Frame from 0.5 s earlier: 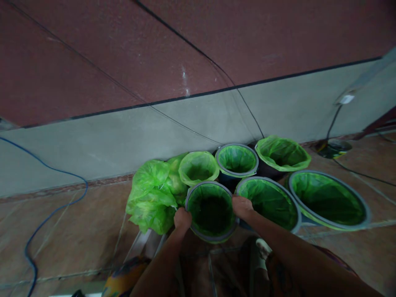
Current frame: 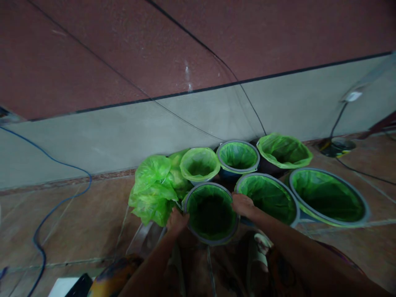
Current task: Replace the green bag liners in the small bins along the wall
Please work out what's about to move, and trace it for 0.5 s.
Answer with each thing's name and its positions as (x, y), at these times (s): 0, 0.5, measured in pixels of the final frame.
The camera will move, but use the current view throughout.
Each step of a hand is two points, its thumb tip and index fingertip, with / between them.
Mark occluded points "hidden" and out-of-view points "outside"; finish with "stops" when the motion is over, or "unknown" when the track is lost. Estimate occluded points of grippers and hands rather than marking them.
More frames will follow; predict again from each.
left hand: (187, 215)/(179, 213) (185, 209)/(185, 207)

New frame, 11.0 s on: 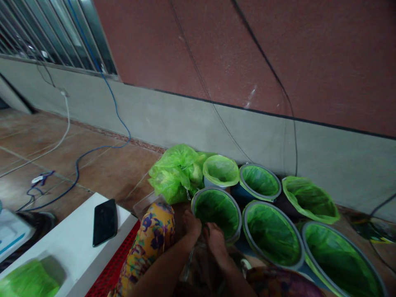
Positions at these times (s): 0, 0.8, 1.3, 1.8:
left hand: (195, 222)/(191, 216) (194, 218)/(191, 215) (195, 222)/(191, 216) (189, 215)/(187, 213)
right hand: (207, 229)/(205, 227) (233, 228)/(234, 223) (233, 233)/(234, 232) (233, 227)/(230, 230)

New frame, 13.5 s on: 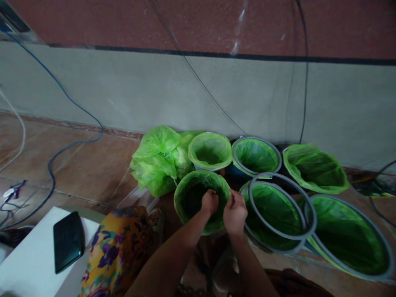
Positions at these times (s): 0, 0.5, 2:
left hand: (215, 197)/(216, 194) (213, 180)/(214, 184) (200, 177)/(200, 176)
right hand: (231, 198)/(228, 191) (222, 192)/(224, 182) (212, 179)/(209, 175)

